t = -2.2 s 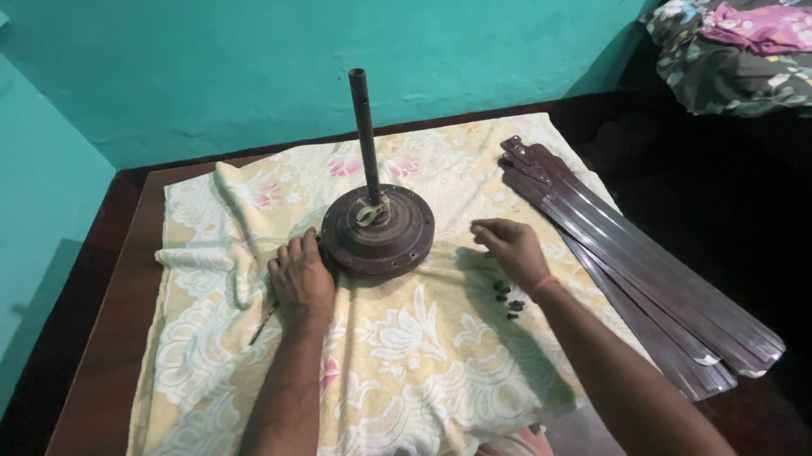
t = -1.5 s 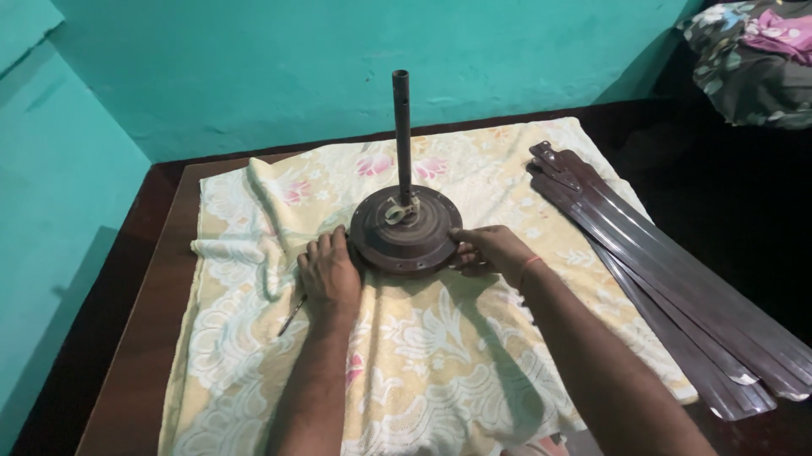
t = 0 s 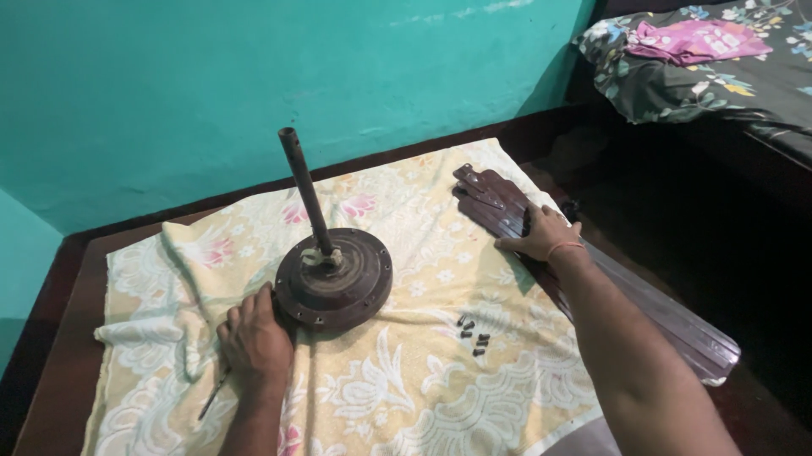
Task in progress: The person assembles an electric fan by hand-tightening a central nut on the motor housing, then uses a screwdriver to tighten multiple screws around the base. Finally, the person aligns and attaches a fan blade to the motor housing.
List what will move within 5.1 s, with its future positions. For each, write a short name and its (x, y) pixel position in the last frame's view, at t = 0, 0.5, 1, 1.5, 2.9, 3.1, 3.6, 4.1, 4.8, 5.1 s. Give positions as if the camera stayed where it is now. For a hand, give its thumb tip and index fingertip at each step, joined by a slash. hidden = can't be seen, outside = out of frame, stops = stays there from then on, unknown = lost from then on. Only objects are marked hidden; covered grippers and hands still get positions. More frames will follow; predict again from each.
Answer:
dark brown fan blade: (606, 270) (601, 262) (605, 257) (599, 256) (596, 247) (608, 258) (555, 229) (521, 248) stops
right hand: (498, 249)/(527, 209) (502, 250)/(526, 207) (502, 254)/(525, 210) (486, 230)/(500, 192) (459, 195)/(479, 185) (458, 197)/(474, 187) (433, 216)/(441, 204) (404, 260)/(401, 243) (400, 269)/(396, 244) (403, 271)/(398, 246)

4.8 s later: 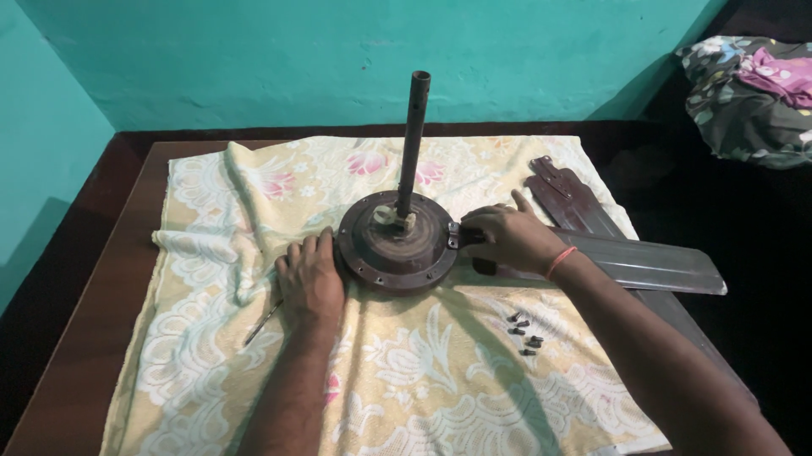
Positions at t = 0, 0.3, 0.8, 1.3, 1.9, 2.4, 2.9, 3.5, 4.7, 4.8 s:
small black screw: hidden hidden hidden (513, 317) (505, 309) (456, 226) stops
right hand: (465, 252)/(465, 225) (469, 254)/(467, 227) (512, 303)/(510, 295) (520, 327)/(510, 318) (511, 313)/(505, 306) (462, 226)/(461, 218) stops

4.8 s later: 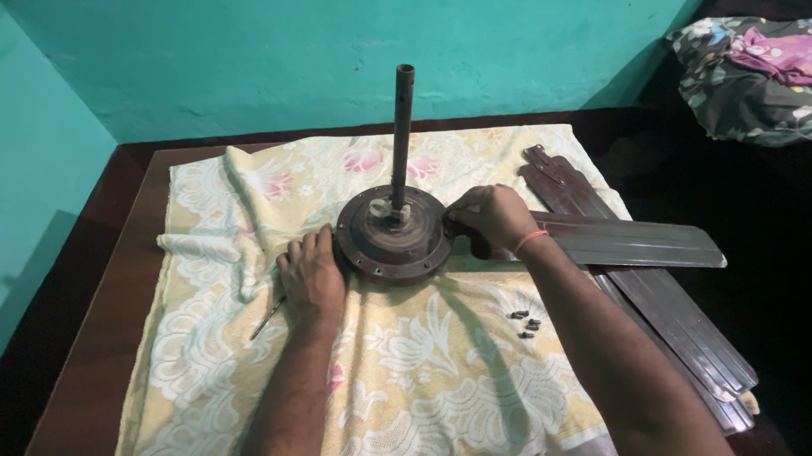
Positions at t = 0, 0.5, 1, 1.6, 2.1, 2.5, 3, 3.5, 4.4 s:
yellow-handled screwdriver: (279, 304) (279, 304) (279, 304) (279, 304) (279, 304) (280, 305) (373, 175) (464, 152) (465, 158)
left hand: (324, 251)/(324, 225) (324, 251)/(323, 225) (325, 250)/(324, 224) (324, 250)/(324, 225) (326, 252)/(325, 225) (327, 258)/(324, 224) (377, 173)/(359, 140) (452, 128)/(438, 98) (448, 137)/(436, 107)

